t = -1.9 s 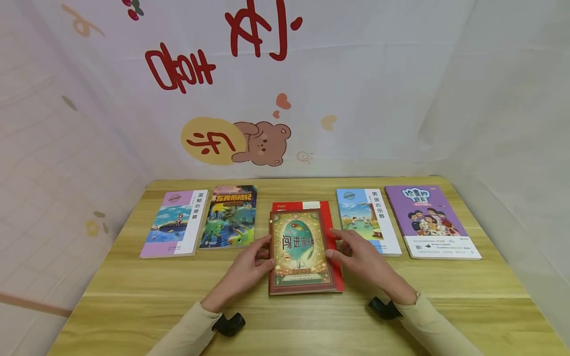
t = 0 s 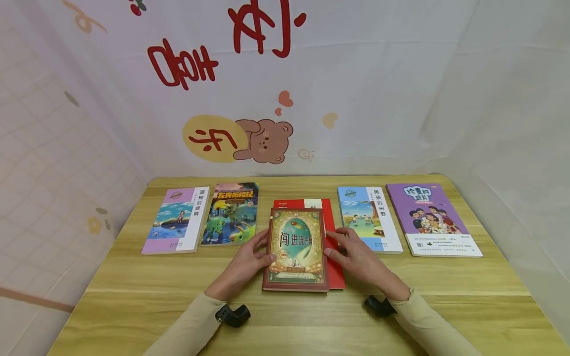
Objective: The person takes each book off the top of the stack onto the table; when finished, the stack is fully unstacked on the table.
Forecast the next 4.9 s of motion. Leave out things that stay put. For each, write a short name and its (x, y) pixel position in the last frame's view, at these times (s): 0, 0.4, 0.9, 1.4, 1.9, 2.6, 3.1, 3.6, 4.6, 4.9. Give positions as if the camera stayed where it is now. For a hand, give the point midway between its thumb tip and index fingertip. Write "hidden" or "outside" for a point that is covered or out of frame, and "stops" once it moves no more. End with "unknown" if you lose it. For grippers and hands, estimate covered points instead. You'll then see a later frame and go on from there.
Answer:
brown book with green oval cover: (296, 248) (289, 252) (278, 253) (267, 255) (265, 260) (236, 265) (201, 281) (169, 296) (154, 299) (154, 299)
left hand: (272, 244) (265, 246) (254, 247) (243, 248) (245, 255) (214, 261) (175, 276) (141, 290) (118, 280) (145, 257)

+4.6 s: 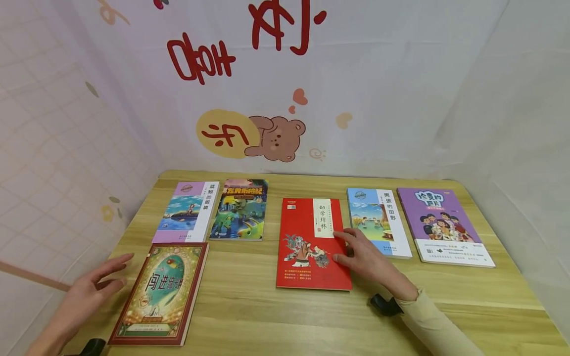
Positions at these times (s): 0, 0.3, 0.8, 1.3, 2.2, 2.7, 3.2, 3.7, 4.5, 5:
red book with cream title strip: (313, 242) (313, 242) (313, 242) (313, 240) (323, 233) (349, 233) (377, 241) (403, 256) (404, 270) (406, 266)
left hand: (129, 269) (156, 248) (246, 245) (285, 250) (286, 244) (291, 246) (291, 249) (291, 248) (289, 245) (287, 244)
right hand: (335, 248) (335, 248) (334, 244) (331, 241) (344, 231) (372, 233) (405, 241) (433, 256) (428, 258) (430, 249)

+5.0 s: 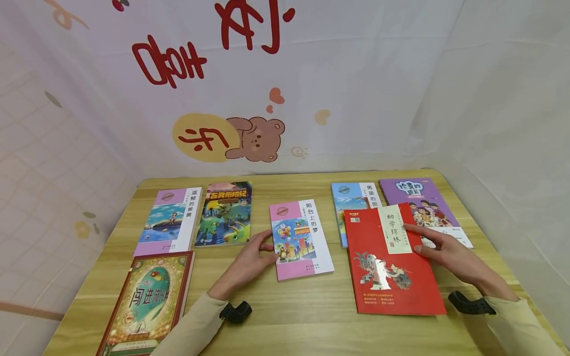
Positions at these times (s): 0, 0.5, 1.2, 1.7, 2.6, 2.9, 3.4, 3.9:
red book with cream title strip: (390, 257) (399, 279) (399, 300) (398, 304) (401, 300) stops
left hand: (274, 245) (272, 243) (272, 243) (272, 244) (272, 245) (273, 244) (277, 242) (287, 230)
right hand: (412, 238) (419, 255) (421, 275) (420, 281) (412, 258) (370, 244) (324, 246) (324, 244)

